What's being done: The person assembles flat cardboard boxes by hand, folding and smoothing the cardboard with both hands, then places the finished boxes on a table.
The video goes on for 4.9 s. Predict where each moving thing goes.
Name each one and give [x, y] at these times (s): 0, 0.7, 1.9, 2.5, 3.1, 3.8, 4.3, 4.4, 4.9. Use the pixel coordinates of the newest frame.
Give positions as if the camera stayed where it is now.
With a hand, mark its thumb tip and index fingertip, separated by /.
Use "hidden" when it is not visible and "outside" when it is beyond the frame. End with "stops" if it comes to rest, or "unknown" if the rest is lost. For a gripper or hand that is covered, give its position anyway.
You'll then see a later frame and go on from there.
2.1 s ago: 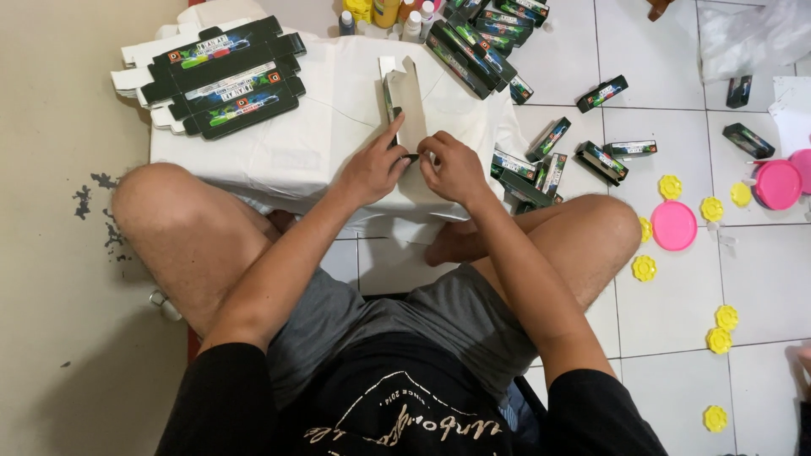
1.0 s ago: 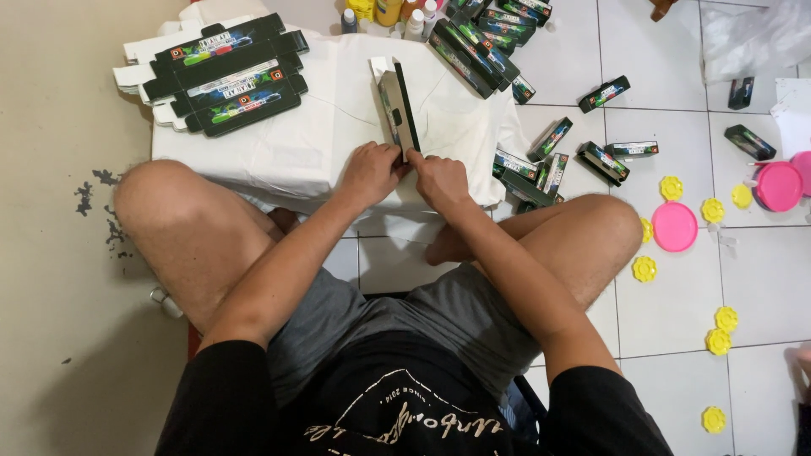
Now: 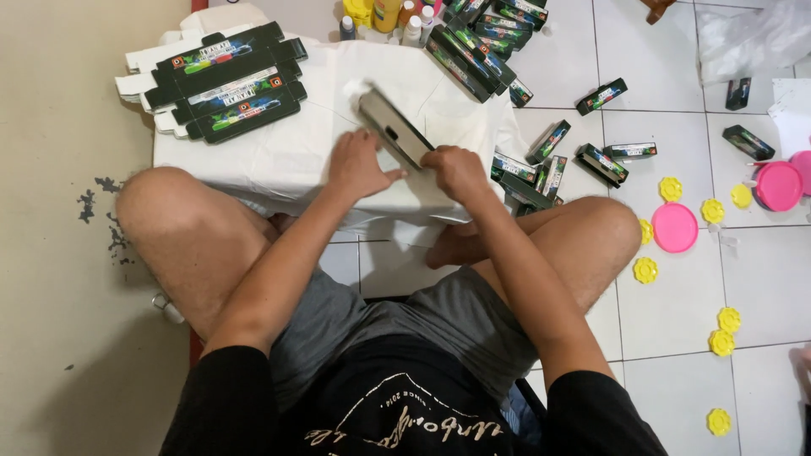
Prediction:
black printed cardboard box: [395, 128] [432, 133] [416, 114] [412, 119] [403, 117] stops
left hand: [400, 171]/[376, 151] [379, 156]/[365, 111] [397, 165]/[406, 125] [392, 171]/[401, 120] [409, 176]/[409, 118] [392, 171]/[410, 127] [392, 173]/[410, 131] [392, 173]/[410, 131] [398, 177]/[408, 129]
right hand: [437, 159]/[422, 165] [475, 144]/[469, 123] [419, 166]/[416, 160] [414, 170]/[414, 169] [415, 174]/[414, 174] [409, 202]/[409, 165] [416, 174]/[416, 167] [416, 170]/[414, 162] [415, 162]/[413, 152]

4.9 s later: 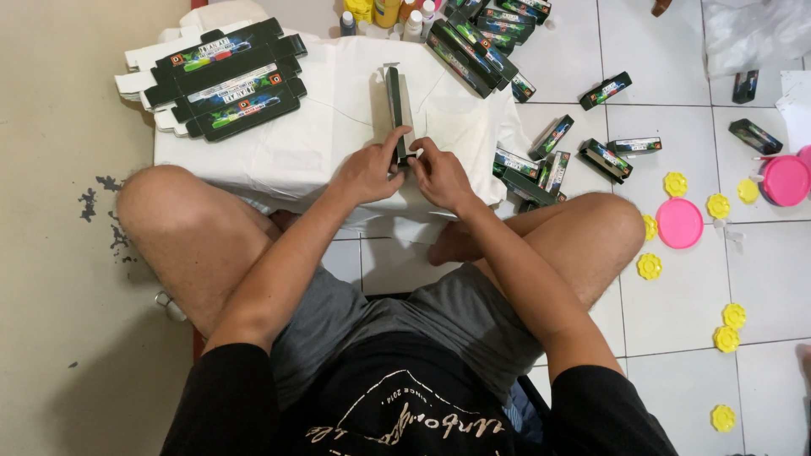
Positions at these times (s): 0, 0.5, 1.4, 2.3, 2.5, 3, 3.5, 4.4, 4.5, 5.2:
black printed cardboard box: [398, 114] [402, 115] [419, 114] [425, 119] [430, 122] [417, 133] stops
left hand: [397, 176]/[407, 128] [395, 169]/[404, 113] [403, 169]/[391, 148] [409, 163]/[398, 138] [410, 159]/[406, 129] [384, 142]/[374, 144] [374, 142]/[368, 104] [372, 137]/[361, 106] [373, 135]/[366, 109] [372, 136]/[373, 118]
right hand: [414, 161]/[412, 151] [409, 167]/[414, 164] [409, 158]/[411, 161] [408, 158]/[415, 165] [407, 157]/[411, 153] [456, 135]/[479, 111] [454, 146]/[458, 132] [453, 137]/[457, 141] stops

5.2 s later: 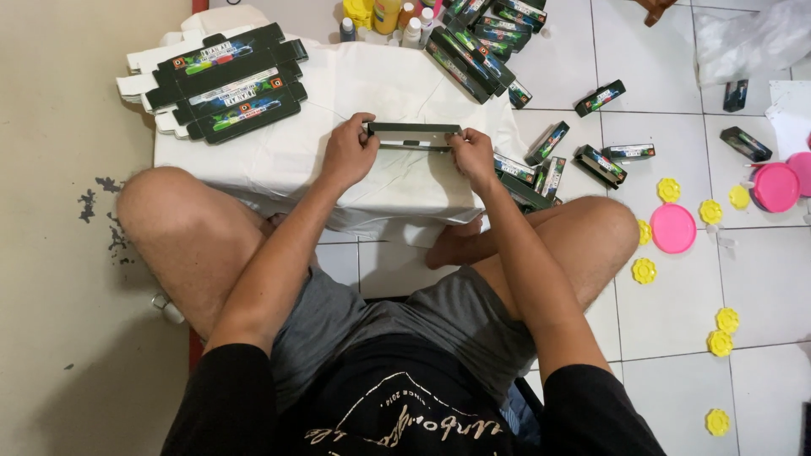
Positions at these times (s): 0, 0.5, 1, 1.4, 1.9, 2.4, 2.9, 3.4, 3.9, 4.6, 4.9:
black printed cardboard box: [413, 137] [413, 139] [404, 143] [407, 143] [406, 144] [403, 143] [406, 143] [405, 143] [406, 149] stops
left hand: [372, 140]/[373, 121] [372, 133]/[371, 116] [368, 131]/[375, 125] [363, 128]/[377, 125] [361, 130]/[376, 127] [363, 145]/[378, 126] [382, 141]/[383, 128] [395, 155]/[401, 125] [404, 160]/[406, 133] [399, 159]/[408, 131] [400, 161]/[398, 133]
right hand: [449, 139]/[451, 145] [452, 148]/[449, 153] [453, 159]/[453, 164] [448, 146]/[458, 151] [456, 149]/[452, 143] [432, 154]/[439, 139] [432, 154]/[439, 151] [427, 156]/[420, 127] [415, 163]/[413, 138] stops

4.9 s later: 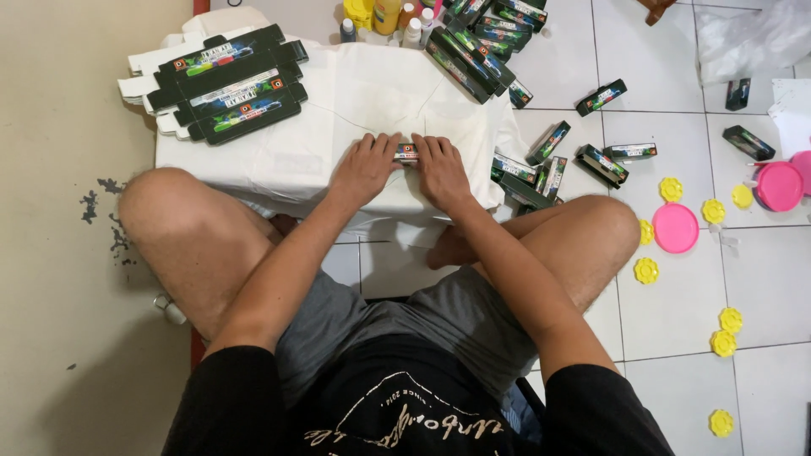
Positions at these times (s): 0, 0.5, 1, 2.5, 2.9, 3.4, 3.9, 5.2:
black printed cardboard box: [405, 152] [403, 152] [402, 152] [549, 133] [595, 136] stops
black printed cardboard box blank: [231, 85] [231, 85] [231, 85] [231, 85] [231, 85] [231, 85] [245, 88] [420, 145]
left hand: [400, 162]/[398, 133] [402, 163]/[393, 136] [403, 165]/[392, 135] [350, 155]/[370, 134] [361, 151]/[370, 137] [371, 154]/[374, 149] [301, 130]/[296, 99] [422, 181]/[425, 145]
right hand: [417, 162]/[412, 136] [411, 151]/[410, 140] [409, 159]/[407, 140] [387, 213]/[408, 174] [379, 208]/[377, 184] [416, 198]/[404, 182] [410, 185]/[396, 172] [428, 204]/[418, 159]

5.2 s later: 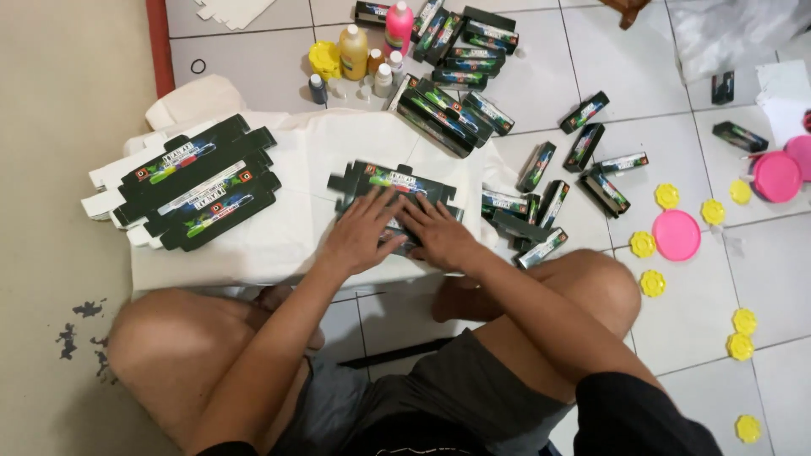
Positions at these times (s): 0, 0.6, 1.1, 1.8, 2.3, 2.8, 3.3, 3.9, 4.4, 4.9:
black printed cardboard box blank: [395, 205] [405, 209] [408, 216] [405, 225] [402, 228] [398, 227] [397, 228] [401, 228] [399, 232] [397, 223]
left hand: [403, 238]/[401, 199] [404, 240]/[373, 195] [401, 246]/[384, 204] [374, 234]/[368, 191] [374, 221]/[371, 197] [365, 204]/[374, 199] [391, 241]/[387, 207] [396, 246]/[378, 203] [364, 211]/[367, 206] [370, 213]/[368, 205]
right hand: [413, 257]/[396, 211] [404, 255]/[398, 198] [398, 232]/[386, 196] [429, 217]/[423, 175] [421, 216]/[417, 182] [424, 201]/[422, 198] [402, 244]/[387, 203] [423, 229]/[434, 199] [436, 220]/[421, 201] [432, 227]/[414, 203]

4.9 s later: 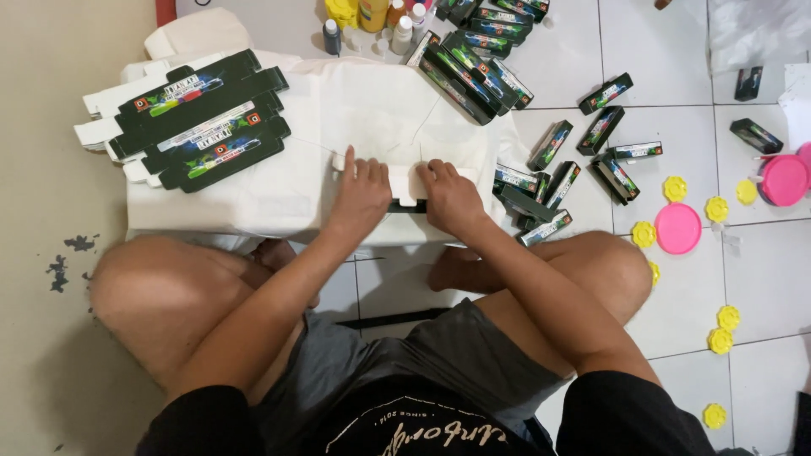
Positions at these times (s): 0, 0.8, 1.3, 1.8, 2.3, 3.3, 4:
black printed cardboard box blank: [405, 189] [415, 188] [407, 194] [407, 192] [413, 167] [413, 168] [410, 159]
left hand: [377, 176]/[376, 168] [404, 224]/[396, 176] [397, 200]/[396, 169] [376, 168]/[381, 166] [379, 170]/[391, 160] [392, 187]/[387, 176] [386, 170]/[397, 161]
right hand: [439, 198]/[422, 170] [428, 215]/[444, 172] [426, 203]/[424, 173] [439, 164]/[430, 155] [449, 180]/[443, 172] [445, 183]/[441, 168] [429, 166]/[426, 166]

